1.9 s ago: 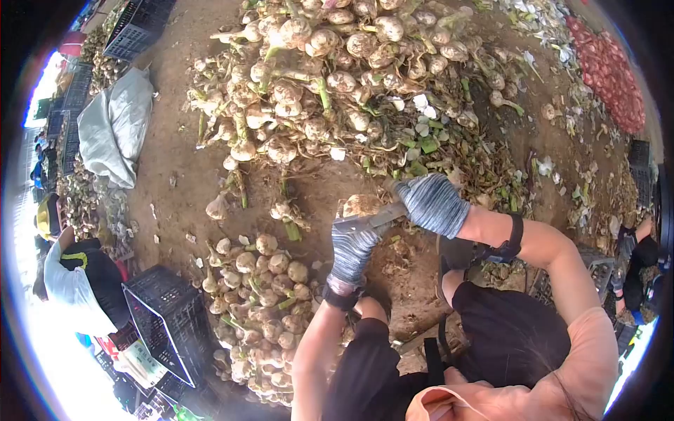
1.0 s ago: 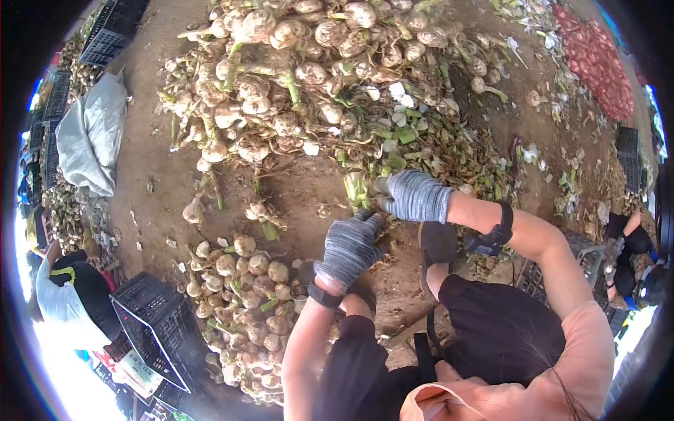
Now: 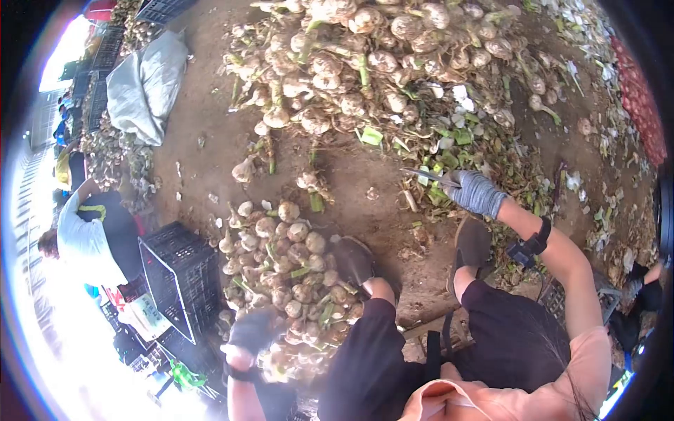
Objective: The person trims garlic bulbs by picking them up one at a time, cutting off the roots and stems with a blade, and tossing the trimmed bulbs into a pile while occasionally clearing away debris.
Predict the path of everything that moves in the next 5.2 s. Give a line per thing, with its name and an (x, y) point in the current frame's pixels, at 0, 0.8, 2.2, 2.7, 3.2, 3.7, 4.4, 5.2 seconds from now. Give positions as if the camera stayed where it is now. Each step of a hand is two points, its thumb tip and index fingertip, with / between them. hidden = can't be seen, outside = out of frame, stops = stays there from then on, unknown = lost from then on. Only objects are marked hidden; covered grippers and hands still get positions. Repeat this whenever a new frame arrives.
knife with broad steel blade: (427, 176) (424, 182) (428, 186) (414, 161) (440, 169) (433, 176) (386, 199) (443, 179)
small dirty garlic bulb: (307, 181) (262, 207) hidden hidden hidden hidden hidden hidden
garlic bulb with stem: (315, 120) (315, 120) (403, 188) (405, 200) (289, 281) hidden hidden hidden
white garlic bulb with stem: (277, 116) (277, 116) (277, 116) (277, 116) (277, 116) (273, 151) (379, 185) (388, 199)
left hand: (289, 327)/(275, 317) (277, 201)/(261, 204) (421, 200)/(413, 187) (413, 198)/(417, 188) (312, 273)/(293, 258) (298, 160)/(267, 144) (405, 207)/(399, 193) (407, 216)/(400, 207)
right hand: (446, 189)/(451, 186) (442, 195)/(442, 190) (454, 172)/(451, 167) (435, 187)/(441, 188) (446, 187)/(456, 188) (443, 189)/(449, 187) (420, 185)/(416, 176) (455, 191)/(463, 192)

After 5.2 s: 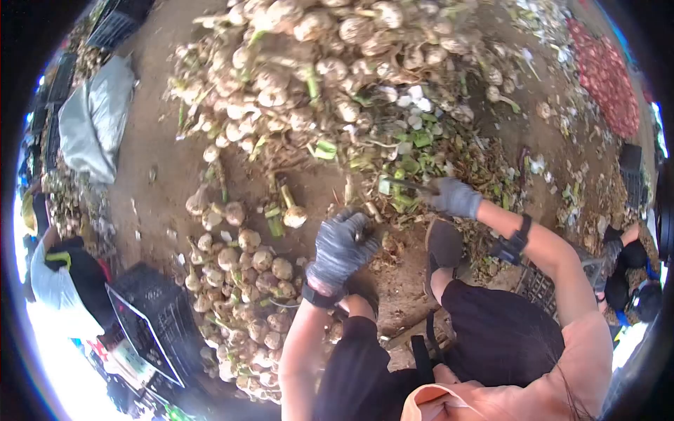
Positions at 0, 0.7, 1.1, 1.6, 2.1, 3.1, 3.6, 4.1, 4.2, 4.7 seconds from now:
knife with broad steel blade: (405, 185) (401, 184) (395, 188) (386, 162) (383, 166) (352, 227) (374, 187) (332, 108) (313, 103) (369, 158)
brownish garlic bulb: (197, 203) (197, 203) (197, 203) (189, 208) (183, 211) (350, 210) (368, 219) hidden hidden hidden
garlic bulb with green stem: (303, 119) (303, 119) (303, 119) (303, 119) (303, 119) (303, 119) (303, 119) (303, 119) (303, 119) (321, 159)
left hand: (375, 233)/(366, 224) (236, 369)/(214, 353) (192, 258)/(190, 245) (197, 206)/(179, 200) (192, 213)/(176, 205) (375, 231)/(361, 209) (395, 238)/(385, 225) (268, 311)/(253, 305) (245, 354)/(221, 342) (323, 188)/(321, 165)
right hand: (420, 196)/(428, 195) (414, 197)/(417, 189) (411, 198)/(418, 193) (396, 193)/(411, 199) (395, 197)/(394, 200) (391, 197)/(390, 190) (397, 195)/(399, 195) (337, 123)/(353, 121) (311, 107)/(335, 106) (363, 203)/(365, 186)

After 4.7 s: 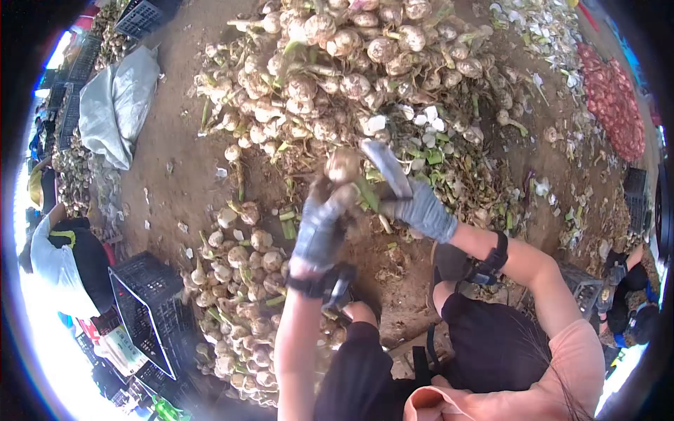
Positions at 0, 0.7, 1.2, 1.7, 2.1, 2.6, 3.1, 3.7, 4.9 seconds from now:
knife with broad steel blade: (386, 168) (385, 218) (375, 193) (325, 103) (310, 108) (358, 226) (411, 201) (405, 182) (353, 243)
garlic bulb with green stem: (342, 166) (363, 215) (367, 230) hidden hidden hidden hidden hidden hidden
round garlic bulb: hidden hidden hidden (326, 126) (319, 121) (351, 212) (356, 228) (321, 251) hidden
garlic bulb with long green stem: hidden hidden hidden hidden hidden (323, 112) (323, 112) (323, 112) (355, 223)
left hand: (346, 190)/(344, 171) (388, 224)/(379, 210) (394, 233)/(388, 224) (271, 314)/(250, 311) (321, 234)/(269, 200) (365, 228)/(353, 204) (376, 235)/(364, 216) (344, 254)/(334, 252) (365, 237)/(354, 220)
right hand: (379, 209)/(381, 195) (405, 204)/(402, 198) (396, 207)/(405, 208) (332, 117)/(331, 88) (312, 138)/(323, 124) (387, 214)/(381, 195) (436, 204)/(434, 194) (414, 190)/(412, 177) (388, 218)/(378, 205)

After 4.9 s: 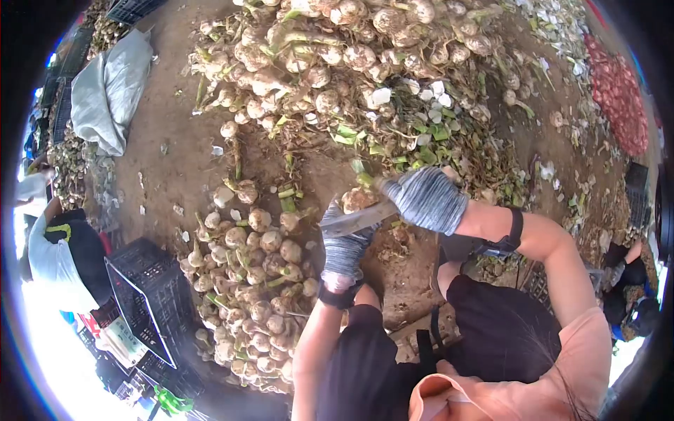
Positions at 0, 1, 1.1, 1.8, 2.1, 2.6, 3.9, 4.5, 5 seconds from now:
knife with broad steel blade: (358, 220) (397, 214) (396, 216) (403, 186) (423, 172) (297, 6) (381, 221) (388, 181) (391, 111)
garlic bulb with long green stem: (359, 200) (379, 210) (377, 212) (374, 221) (346, 230) hidden hidden hidden hidden
garlic bulb with pale stem: hidden hidden hidden hidden hidden hidden (380, 204) (393, 215) hidden
left hand: (371, 214)/(358, 197) (407, 228)/(390, 204) (403, 232)/(394, 207) (400, 227)/(389, 220) (366, 225)/(363, 224) (269, 315)/(244, 302) (399, 218)/(384, 199) (418, 232)/(405, 225) (280, 366)/(266, 354)
right hand: (396, 193)/(386, 180) (422, 190)/(406, 173) (421, 189)/(404, 172) (415, 199)/(413, 192) (436, 182)/(440, 177) (331, 24)/outside (416, 200)/(415, 191) (414, 192)/(414, 186) (407, 136)/(411, 113)

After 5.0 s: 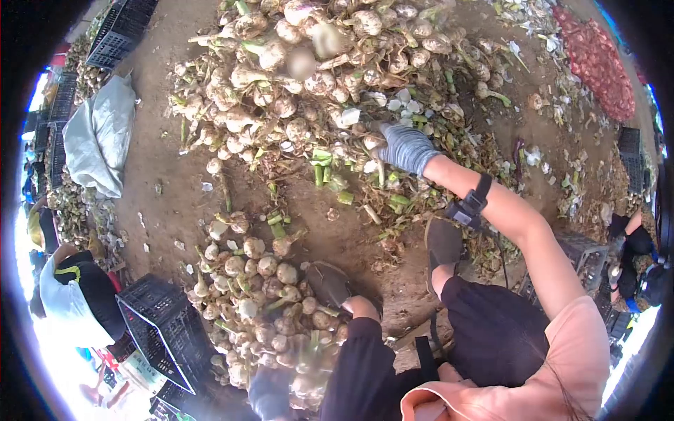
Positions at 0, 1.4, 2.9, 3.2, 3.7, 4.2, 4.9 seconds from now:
knife with broad steel blade: (358, 128) (397, 187) (365, 38) (372, 182) (339, 228) (359, 225) (357, 227)
garlic bulb with thin stem: (374, 140) (338, 239) hidden hidden hidden hidden hidden
garlic bulb with long dry stem: hidden hidden (286, 51) (304, 197) (337, 211) (356, 213) (357, 210)
left hand: (285, 381)/(272, 371) (358, 234)/(344, 224) (273, 211)/(280, 181) (317, 208)/(311, 182) (352, 215)/(334, 197) (374, 220)/(360, 209) (376, 227)/(352, 199)
right hand: (376, 150)/(378, 126) (420, 184)/(419, 175) (345, 91)/(342, 86) (371, 209)/(363, 191) (374, 203)/(367, 191) (388, 200)/(385, 192) (391, 211)/(386, 202)

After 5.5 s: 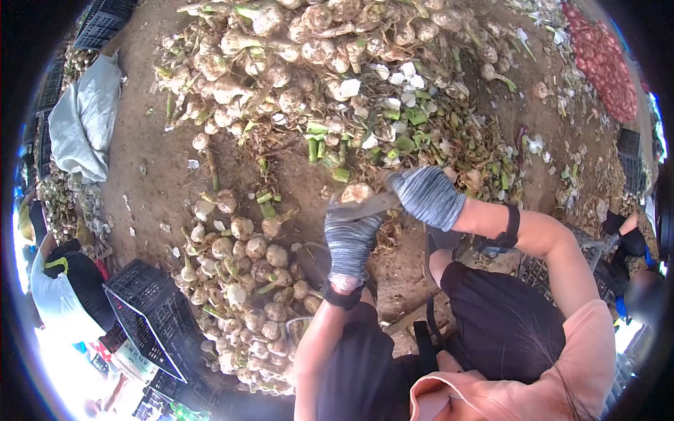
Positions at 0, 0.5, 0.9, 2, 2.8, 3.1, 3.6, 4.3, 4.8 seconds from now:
knife with broad steel blade: (363, 208) (366, 204) (372, 204) (396, 166) (414, 152) (338, 28) (348, 56) (341, 204) (367, 167)
garlic bulb with long dry stem: (357, 195) (356, 190) (365, 192) (364, 202) (329, 238) hidden hidden hidden hidden
garlic bulb with dry stem: hidden hidden hidden hidden hidden hidden (337, 83) (338, 190) (354, 210)
left hand: (383, 207)/(367, 191) (381, 209)/(356, 186) (387, 202)/(364, 186) (390, 204)/(361, 186) (369, 240)/(352, 242) (267, 351)/(240, 342) (341, 206)/(271, 156) (355, 209)/(351, 194) (382, 216)/(369, 217)
right hand: (399, 188)/(397, 181) (402, 195)/(395, 183) (414, 180)/(412, 171) (422, 169)/(415, 161) (427, 166)/(432, 165) (339, 35)/(347, 6) (333, 109)/(339, 71) (385, 176)/(382, 167) (384, 179)/(384, 175)

